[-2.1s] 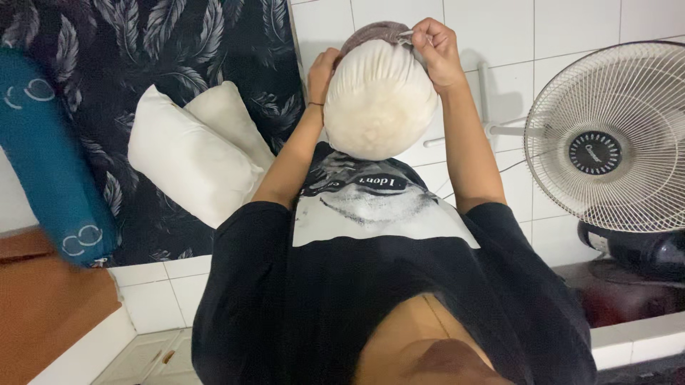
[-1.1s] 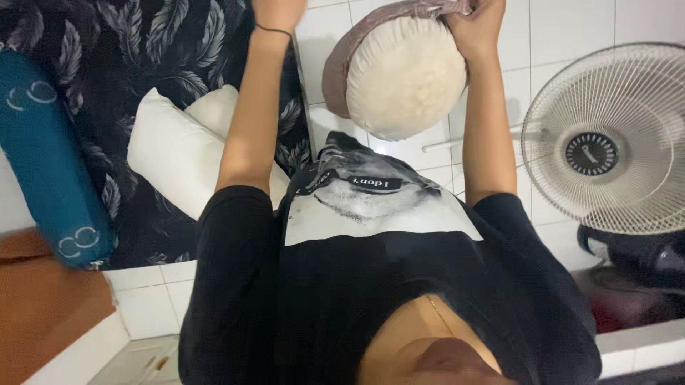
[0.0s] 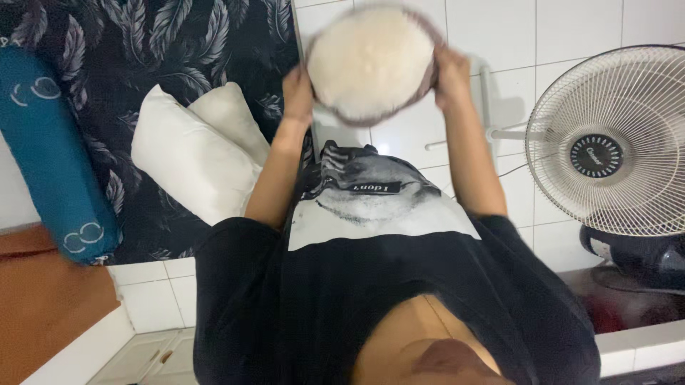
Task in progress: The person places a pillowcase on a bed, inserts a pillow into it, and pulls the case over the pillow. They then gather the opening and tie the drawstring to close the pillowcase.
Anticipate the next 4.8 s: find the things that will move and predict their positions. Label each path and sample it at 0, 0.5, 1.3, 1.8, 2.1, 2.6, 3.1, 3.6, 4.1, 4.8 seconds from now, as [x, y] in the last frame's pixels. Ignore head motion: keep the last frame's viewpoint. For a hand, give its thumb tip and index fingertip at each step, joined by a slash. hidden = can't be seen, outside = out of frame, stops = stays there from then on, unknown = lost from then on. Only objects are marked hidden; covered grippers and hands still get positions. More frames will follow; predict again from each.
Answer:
white bolster pillow: [371, 62] [382, 18] [358, 15] [354, 41] [361, 66] [357, 40] [373, 26] [342, 23] [356, 34] [363, 89]
mauve drawstring pillowcase: [412, 98] [352, 85] [352, 90] [348, 110] [337, 122] [344, 110] [347, 98] [338, 90] [344, 98] [364, 131]
left hand: [308, 68]/[315, 66] outside [288, 33]/outside [295, 41]/[296, 16] [310, 37]/[303, 33] [291, 14]/outside [304, 33]/[308, 26] [273, 3]/outside outside [374, 4]/[374, 2]

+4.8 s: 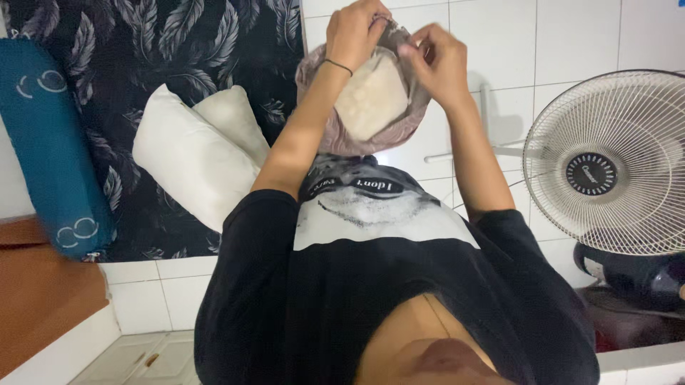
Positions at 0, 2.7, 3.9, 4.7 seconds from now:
white bolster pillow: [371, 96] [388, 75] [391, 87] [377, 71]
mauve drawstring pillowcase: [369, 137] [374, 99] [385, 112] [365, 101]
left hand: [386, 16]/[386, 14] [387, 57]/[393, 55] [395, 41]/[395, 54] [382, 30]/[387, 37]
right hand: [399, 53]/[410, 47] outside [400, 56]/[417, 28] [389, 63]/[393, 52]

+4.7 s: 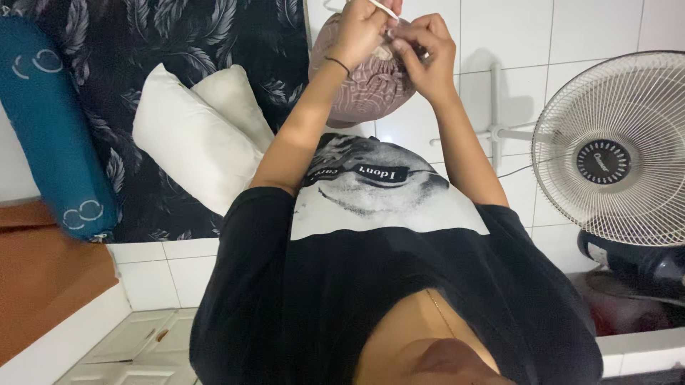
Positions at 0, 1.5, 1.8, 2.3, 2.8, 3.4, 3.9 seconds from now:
white bolster pillow: [382, 52] [391, 64] [389, 54] [377, 53] [378, 65] [380, 60] [385, 61]
mauve drawstring pillowcase: [369, 86] [381, 94] [381, 91] [369, 90] [369, 95] stops
left hand: [388, 7]/[394, 15] [393, 42]/[389, 39] [389, 26]/[382, 27] [382, 28]/[381, 16] [383, 44]/[387, 37] [383, 45]/[374, 32] [381, 38]/[372, 9]
right hand: [395, 45]/[400, 33] [388, 24]/[390, 22] [392, 30]/[395, 25] [385, 44]/[390, 39] [380, 49]/[384, 46] [385, 40]/[390, 34] [386, 50]/[387, 44]

